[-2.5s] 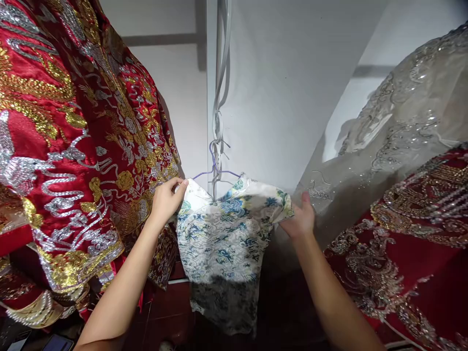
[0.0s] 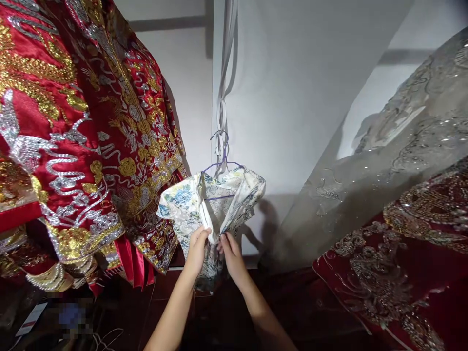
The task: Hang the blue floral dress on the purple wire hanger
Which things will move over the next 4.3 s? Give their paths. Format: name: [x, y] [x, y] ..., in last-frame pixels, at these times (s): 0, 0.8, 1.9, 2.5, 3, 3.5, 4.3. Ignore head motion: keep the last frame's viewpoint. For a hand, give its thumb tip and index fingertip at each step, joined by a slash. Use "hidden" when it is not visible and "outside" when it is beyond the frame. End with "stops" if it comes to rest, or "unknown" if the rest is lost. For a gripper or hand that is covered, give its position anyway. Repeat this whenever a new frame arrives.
blue floral dress: [210, 216] [221, 215] [214, 223] [220, 221] [216, 213] [225, 228] [222, 267]
left hand: [211, 230]/[215, 233] [221, 249]/[221, 247] [228, 256]/[230, 258] [220, 236]/[221, 236] [198, 169]/[201, 169] [195, 223]/[194, 222] [215, 245]/[220, 239]
right hand: [224, 236]/[221, 244] [214, 248]/[215, 262] [230, 251]/[230, 260] [232, 183]/[228, 189] [224, 193]/[228, 203] [227, 239]/[232, 247] [222, 247]/[221, 243]

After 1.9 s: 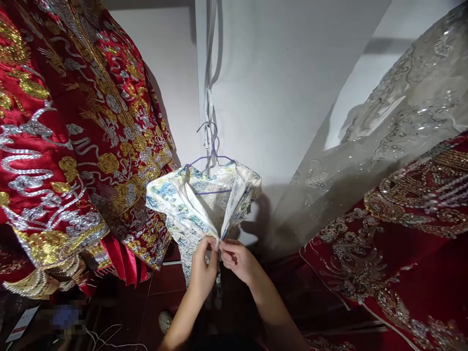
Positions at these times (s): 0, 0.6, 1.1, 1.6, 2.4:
blue floral dress: [205, 216] [209, 215] [205, 207] [216, 221] [212, 259]
left hand: [218, 248]/[220, 249] [210, 229]/[212, 229] [184, 162]/[188, 162] [185, 218]/[185, 216] [205, 238]/[210, 232]
right hand: [221, 243]/[221, 251] [220, 176]/[217, 182] [213, 186]/[218, 196] [218, 231]/[223, 239] [212, 240]/[211, 236]

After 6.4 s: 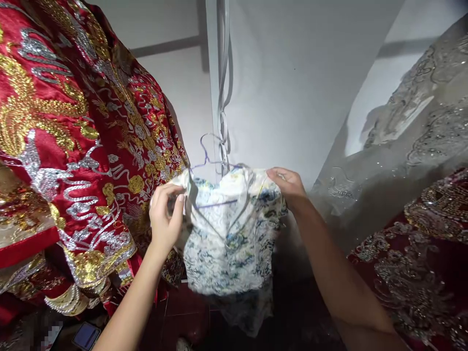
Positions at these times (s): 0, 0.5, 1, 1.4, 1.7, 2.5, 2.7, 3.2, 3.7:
blue floral dress: [228, 239] [243, 234] [230, 226] [227, 224] [226, 223] [234, 227] [235, 222] [251, 236] [211, 250]
purple wire hanger: [211, 177] [232, 186] [224, 183] stops
left hand: [184, 198]/[184, 192] [236, 240]/[239, 241] [236, 256]/[239, 257] [241, 255]/[243, 252] [232, 221]/[217, 221] [227, 195]/[218, 192] [230, 212]/[228, 200] [217, 202]/[217, 207] [201, 223]/[201, 229]
right hand: [268, 172]/[267, 177] [291, 184]/[287, 187] [252, 251]/[251, 245] [240, 256]/[238, 254] [232, 248]/[236, 257] [230, 190]/[226, 194] [247, 176]/[243, 182] [317, 216]/[320, 220] [248, 228]/[248, 224]

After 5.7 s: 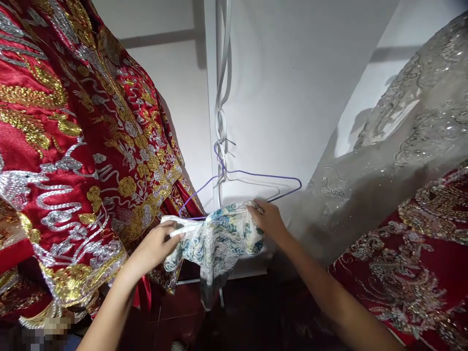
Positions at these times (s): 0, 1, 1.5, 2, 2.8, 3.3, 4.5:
blue floral dress: [217, 242] [248, 244] [239, 237] [238, 235] [247, 314] [234, 239] [210, 238]
purple wire hanger: [234, 189] [237, 187] [220, 181] [214, 174] [244, 255] [265, 171] [232, 190]
left hand: [185, 234]/[181, 241] [195, 198]/[200, 200] [194, 189]/[198, 189] [202, 179]/[198, 182] [251, 229]/[250, 231] [184, 225]/[199, 223] unknown
right hand: [249, 207]/[259, 215] [295, 192]/[289, 182] unknown

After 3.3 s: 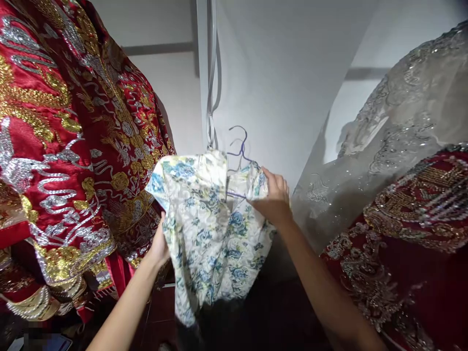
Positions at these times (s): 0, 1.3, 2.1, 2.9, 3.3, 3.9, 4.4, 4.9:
blue floral dress: [216, 234] [196, 234] [220, 218] [207, 224] [215, 222] [227, 288] [220, 253] [207, 237]
purple wire hanger: [240, 171] [207, 184] stops
right hand: [247, 198]/[260, 170] [205, 239]/[206, 246] [217, 222]/[216, 235] [221, 194]/[218, 204] [224, 232]/[225, 245] [218, 262]/[214, 247] [228, 197]/[224, 194] [238, 203]/[243, 212]

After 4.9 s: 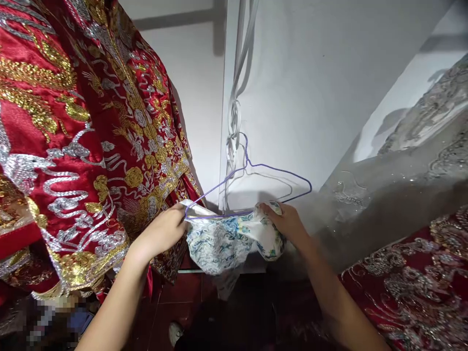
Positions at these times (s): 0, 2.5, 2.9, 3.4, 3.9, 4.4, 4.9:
blue floral dress: [228, 242] [258, 234] [237, 316] [239, 267] [240, 241] [234, 226] [235, 237]
purple wire hanger: [247, 188] [277, 175] [231, 216] [209, 212] [221, 196] [232, 180] [232, 180]
left hand: [187, 226]/[188, 229] [220, 164]/[224, 161] [230, 222]/[234, 214] [196, 192]/[198, 184] [229, 237]/[234, 227] [233, 253]/[236, 249] [231, 198]/[214, 196]
right hand: [262, 205]/[267, 215] [336, 210]/[327, 203] [291, 298]/[264, 263] [281, 199]/[277, 206] unknown

